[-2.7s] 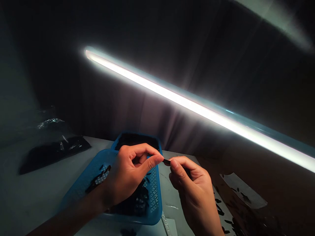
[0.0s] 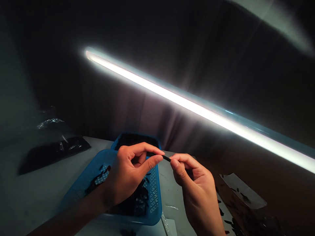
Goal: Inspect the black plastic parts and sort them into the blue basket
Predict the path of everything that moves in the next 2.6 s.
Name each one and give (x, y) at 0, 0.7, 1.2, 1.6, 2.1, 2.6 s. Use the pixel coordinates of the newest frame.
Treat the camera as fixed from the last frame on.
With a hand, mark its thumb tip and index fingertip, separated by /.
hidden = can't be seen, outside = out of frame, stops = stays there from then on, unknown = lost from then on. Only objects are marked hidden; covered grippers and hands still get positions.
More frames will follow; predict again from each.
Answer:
handful of black plastic parts: (190, 174) (166, 172) (175, 172) (185, 173) (193, 177) (172, 173)
left hand: (161, 156)/(161, 157) (165, 184)/(165, 185) (161, 151)/(162, 152) (162, 153)/(164, 153) (162, 153)/(161, 153) (173, 181)/(171, 173)
right hand: (171, 157)/(168, 164) (176, 152)/(162, 156) (166, 153)/(162, 161) (166, 160)/(166, 160) (171, 159)/(172, 161) (181, 146)/(162, 151)

